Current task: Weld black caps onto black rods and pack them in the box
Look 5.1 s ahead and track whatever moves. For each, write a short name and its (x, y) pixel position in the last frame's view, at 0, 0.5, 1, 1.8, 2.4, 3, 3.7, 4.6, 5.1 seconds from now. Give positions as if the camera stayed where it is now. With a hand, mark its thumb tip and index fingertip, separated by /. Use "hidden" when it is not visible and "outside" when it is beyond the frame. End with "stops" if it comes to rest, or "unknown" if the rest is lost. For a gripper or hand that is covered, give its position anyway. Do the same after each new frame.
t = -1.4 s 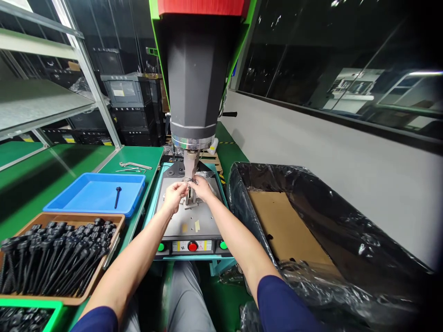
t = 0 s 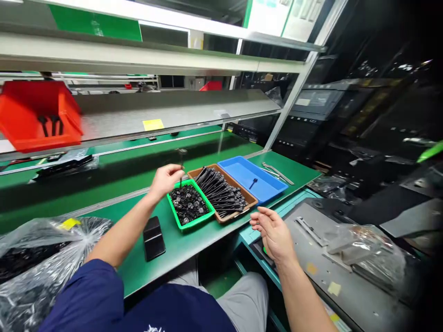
black rod with cap: (181, 168) (198, 169) (202, 170) hidden hidden hidden hidden hidden hidden
brown tray of black rods: (221, 192) (221, 192) (221, 192) (218, 190) (222, 191) (217, 179) (235, 169) (121, 208) outside
left hand: (184, 173)/(183, 170) (198, 174)/(198, 174) (205, 181)/(205, 180) (128, 245)/(127, 240) (130, 273)/(132, 259) (134, 250)/(136, 242) (183, 203)/(183, 207) outside/(6, 299) unknown
right hand: (257, 211)/(257, 208) (247, 229)/(248, 226) (287, 272)/(287, 271) (226, 214)/(231, 215) (232, 218)/(235, 215) (231, 201)/(236, 202) (263, 191)/(262, 188) unknown

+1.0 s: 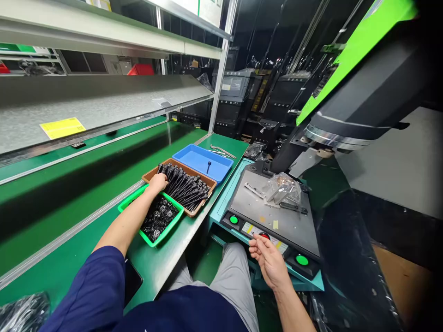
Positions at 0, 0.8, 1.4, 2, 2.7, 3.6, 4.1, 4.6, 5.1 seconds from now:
brown tray of black rods: (181, 185) (182, 189) (185, 187) (177, 176) (192, 161) (36, 284) hidden outside outside
left hand: (166, 183)/(166, 182) (83, 318)/(80, 310) outside/(99, 327) (96, 317)/(97, 301) (148, 221)/(150, 224) unknown
right hand: (256, 238)/(254, 236) (197, 209)/(201, 207) (202, 209)/(204, 205) (197, 194)/(201, 194) (221, 177)/(220, 174) unknown

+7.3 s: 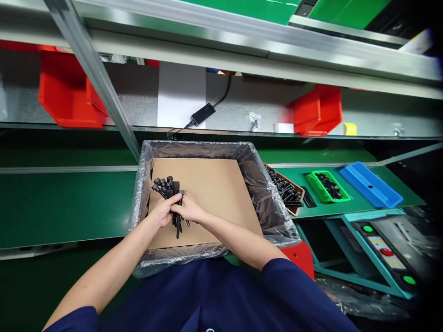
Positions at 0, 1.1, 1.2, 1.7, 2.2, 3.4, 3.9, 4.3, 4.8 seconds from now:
bunch of black rods: (172, 200) (146, 188) (144, 186) (145, 186) (150, 187) (150, 186) (143, 185) stops
black rod with cap: hidden (167, 174) (161, 169) (156, 161) (156, 161) (156, 161) hidden hidden hidden
black rod with cap: hidden hidden hidden hidden (172, 191) (158, 165) (158, 165) hidden hidden
black rod with cap: hidden hidden hidden hidden hidden (165, 189) (164, 169) (160, 167) (160, 167)
black rod with cap: hidden hidden hidden hidden hidden hidden hidden (161, 188) (170, 167)
left hand: (183, 195)/(183, 193) (161, 186)/(156, 182) (160, 186)/(154, 182) (159, 184)/(153, 182) (167, 187)/(161, 182) (164, 184)/(157, 179) (160, 184)/(155, 181) (162, 184)/(157, 178) (162, 183)/(158, 183)

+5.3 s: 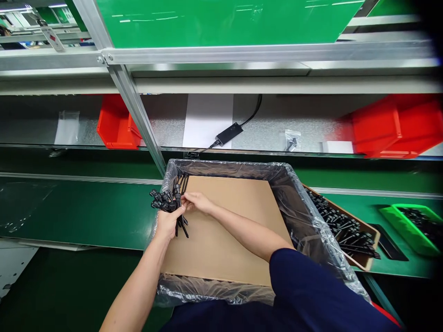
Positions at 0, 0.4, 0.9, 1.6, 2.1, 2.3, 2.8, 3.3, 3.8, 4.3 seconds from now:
bunch of black rods: (170, 207) (171, 208) (172, 209) (173, 208) (172, 209) (173, 209) (175, 209) (175, 209) (179, 209) (179, 208)
black rod with cap: (181, 207) (192, 190) (191, 186) (189, 186) (189, 186) hidden hidden hidden hidden hidden
black rod with cap: hidden hidden hidden (186, 210) (192, 191) (194, 186) (191, 186) (191, 186) hidden hidden
black rod with cap: hidden hidden hidden hidden hidden hidden (185, 211) (199, 185) stops
black rod with cap: hidden hidden hidden hidden hidden hidden hidden hidden (187, 213) (209, 186)
left hand: (186, 207)/(181, 203) (187, 207)/(182, 206) (185, 206)/(180, 203) (188, 207)/(184, 202) (187, 209)/(182, 203) (188, 209)/(184, 204) (190, 209)/(185, 205) (190, 209)/(185, 204) (194, 210)/(190, 203) (194, 211)/(189, 207)
right hand: (182, 194)/(182, 200) (185, 188)/(192, 193) (187, 185)/(191, 185) (181, 204)/(187, 208) unknown

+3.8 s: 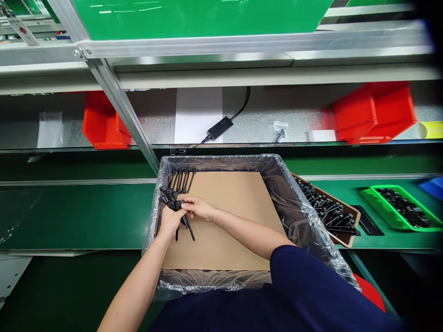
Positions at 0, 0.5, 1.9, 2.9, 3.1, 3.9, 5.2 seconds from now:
bunch of black rods: (174, 207) (175, 206) (178, 211) (181, 211) (179, 210) (180, 210) (192, 222)
black rod with cap: (183, 210) (204, 182) (193, 183) hidden hidden hidden hidden
left hand: (190, 207)/(186, 200) (190, 207)/(185, 204) (189, 209)/(184, 208) (193, 210)/(189, 207) (192, 208)/(186, 207) (193, 209)/(189, 205) (205, 222)/(204, 227)
right hand: (180, 205)/(180, 206) (198, 188)/(195, 186) (195, 178)/(199, 179) (200, 188)/(197, 189) (196, 190)/(194, 192) (202, 185)/(206, 188) (178, 194)/(184, 199)

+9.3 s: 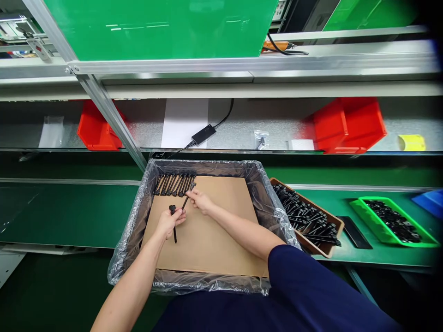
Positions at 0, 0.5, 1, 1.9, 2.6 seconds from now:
black rod with cap: (188, 198) (193, 187) (194, 183) stops
black rod with cap: hidden (172, 222) (186, 212) (196, 182) (196, 182)
left hand: (184, 209)/(181, 208) (177, 205)/(175, 208) (181, 205)/(176, 201) (189, 215)/(186, 210) (195, 214)/(186, 211)
right hand: (187, 191)/(191, 197) (196, 189)/(192, 190) (183, 206)/(185, 209) (228, 179)/(231, 182) (273, 192)/(293, 199)

